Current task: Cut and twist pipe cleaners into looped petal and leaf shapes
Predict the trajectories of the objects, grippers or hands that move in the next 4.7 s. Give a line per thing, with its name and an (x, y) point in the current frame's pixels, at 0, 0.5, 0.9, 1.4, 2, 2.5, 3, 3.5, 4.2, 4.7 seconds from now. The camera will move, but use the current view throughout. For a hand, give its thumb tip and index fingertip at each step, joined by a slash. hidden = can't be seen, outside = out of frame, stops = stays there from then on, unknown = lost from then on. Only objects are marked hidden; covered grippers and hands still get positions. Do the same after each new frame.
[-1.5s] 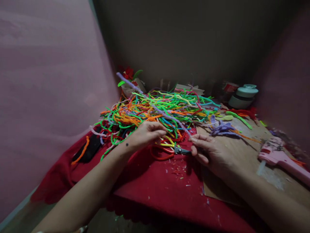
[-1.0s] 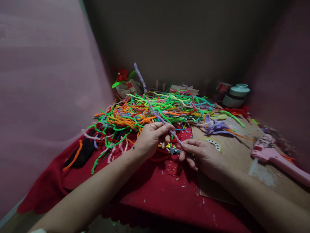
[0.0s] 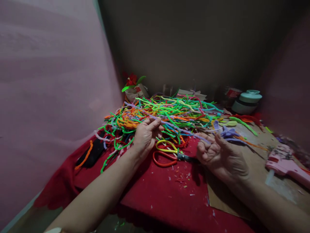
lavender pipe cleaner: (168, 124) (193, 139) (195, 145) (192, 146) (193, 146) (199, 146) (189, 137) (125, 107) hidden hidden
left hand: (161, 120)/(159, 121) (193, 139)/(191, 141) (196, 141)/(193, 145) (195, 144)/(191, 147) (193, 144)/(193, 147) (196, 157)/(200, 158) (190, 149)/(196, 148) (131, 113)/(128, 107) (211, 139)/(212, 141) (212, 140)/(211, 141)
right hand: (213, 132)/(198, 136) (200, 138)/(194, 138) (194, 142)/(196, 152) (192, 145)/(194, 156) (191, 147)/(195, 156) (202, 140)/(197, 149) (200, 139)/(195, 143) (188, 153)/(186, 158) (183, 173)/(180, 178) (182, 172)/(178, 176)

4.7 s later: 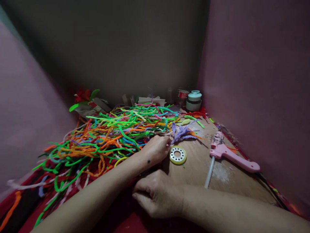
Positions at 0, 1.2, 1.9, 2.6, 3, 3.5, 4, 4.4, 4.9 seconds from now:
lavender pipe cleaner: (179, 135) (159, 144) (143, 168) (20, 164) hidden hidden hidden hidden hidden
left hand: (169, 146)/(171, 146) (143, 153)/(144, 156) (130, 181)/(126, 189) (21, 163)/(24, 162) (110, 138)/(114, 137) (116, 139)/(118, 141) (117, 144)/(121, 141) (122, 136)/(127, 130) (98, 140)/(103, 140)
right hand: (136, 196)/(135, 201) (140, 164)/(143, 174) (150, 151)/(146, 156) (136, 180)/(138, 183) (134, 193)/(136, 201) (134, 194)/(137, 205) (133, 198)/(136, 207) (132, 197)/(135, 206) (133, 200)/(136, 209)

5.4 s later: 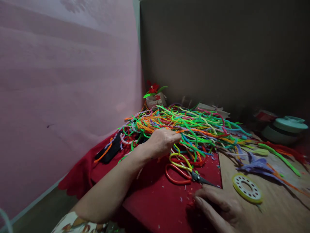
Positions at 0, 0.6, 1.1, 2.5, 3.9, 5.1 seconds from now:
green pipe cleaner: (183, 139) (212, 176) (226, 159) (226, 169) (218, 191) (221, 188)
green pipe cleaner: hidden hidden hidden hidden (205, 187) (212, 154)
left hand: (175, 140)/(175, 142) (198, 173)/(203, 174) (178, 138)/(178, 139) (197, 129)/(190, 132) (176, 112)/(174, 113) (216, 165)/(213, 162)
right hand: (199, 199)/(195, 208) (211, 176)/(201, 169) (233, 157)/(225, 158) (217, 170)/(214, 175) (213, 198)/(212, 212) (225, 177)/(221, 173)

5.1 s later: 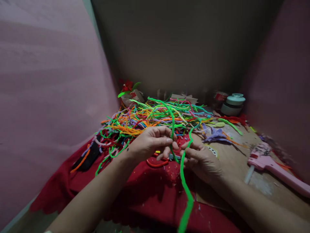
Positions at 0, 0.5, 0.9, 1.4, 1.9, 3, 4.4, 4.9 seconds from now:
green pipe cleaner: (183, 159) (179, 150) (181, 150) (180, 149) (182, 147) (177, 153) (174, 156) (172, 158)
green pipe cleaner: (172, 135) (182, 141) (184, 145) (183, 144) (184, 145) (179, 154) (175, 155) (173, 157)
left hand: (174, 142)/(174, 141) (180, 147)/(184, 143) (182, 148)/(185, 142) (184, 151)/(185, 142) (182, 147)/(184, 144) (177, 152)/(178, 147) (157, 123)/(161, 130) (157, 125)/(160, 128)
right hand: (184, 150)/(183, 148) (184, 148)/(181, 147) (184, 149)/(183, 145) (184, 146)/(184, 147) (183, 146)/(181, 145) (176, 156)/(177, 162) (174, 155)/(173, 164) (173, 158)/(172, 167)

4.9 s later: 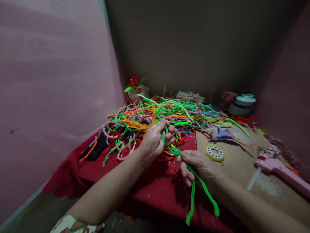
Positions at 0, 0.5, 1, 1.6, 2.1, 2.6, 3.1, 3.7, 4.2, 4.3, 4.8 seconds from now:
green pipe cleaner: (179, 153) (180, 153) (186, 147) (182, 145) (178, 146) (181, 142) (185, 142) (181, 141) (175, 141) (174, 139) (171, 136)
green pipe cleaner: (180, 152) (181, 153) (187, 147) (183, 146) (179, 147) (182, 144) (186, 142) (183, 142) (176, 142) (176, 141) (173, 138)
left hand: (165, 120)/(168, 124) (161, 119)/(163, 120) (159, 105)/(167, 108) (181, 128)/(181, 134) (170, 118)/(169, 121) (179, 127)/(180, 133) (184, 134)/(181, 137) (182, 132)/(183, 138) (175, 133)/(172, 137) (173, 131)/(169, 135) (173, 128)/(170, 132)
right hand: (181, 152)/(179, 162) (181, 152)/(181, 163) (186, 148)/(183, 155) (183, 151)/(180, 158) (181, 155)/(178, 164) (180, 151)/(176, 148) (185, 144)/(183, 149) (184, 148)/(183, 150) (174, 158)/(172, 167) (176, 159)/(175, 166) (177, 169)/(180, 178)

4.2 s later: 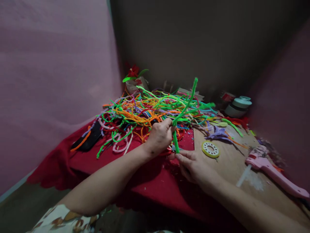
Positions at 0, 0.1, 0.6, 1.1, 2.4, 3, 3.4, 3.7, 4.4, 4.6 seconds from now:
green pipe cleaner: (175, 136) (175, 134) (172, 131) (180, 136) (183, 137) (183, 143) (188, 144) (195, 143) (191, 138) (190, 135)
green pipe cleaner: (176, 137) (176, 136) (173, 133) (181, 138) (184, 138) (184, 144) (187, 143) (196, 144) (192, 140) (192, 138)
left hand: (176, 128)/(172, 132) (174, 126)/(170, 130) (175, 124)/(170, 127) (183, 132)/(178, 134) (180, 136)/(184, 138) (179, 142)/(175, 145) (188, 143)/(176, 145) (191, 144)/(191, 138) (192, 136)/(184, 140) (190, 132)/(184, 135)
right hand: (174, 153)/(170, 161) (176, 154)/(173, 161) (176, 163)/(178, 172) (179, 139)/(179, 140) (186, 140)/(186, 143) (186, 144)/(188, 152) (193, 148)/(189, 157) (198, 144)/(198, 152) (191, 144)/(191, 156) (189, 146)/(190, 157)

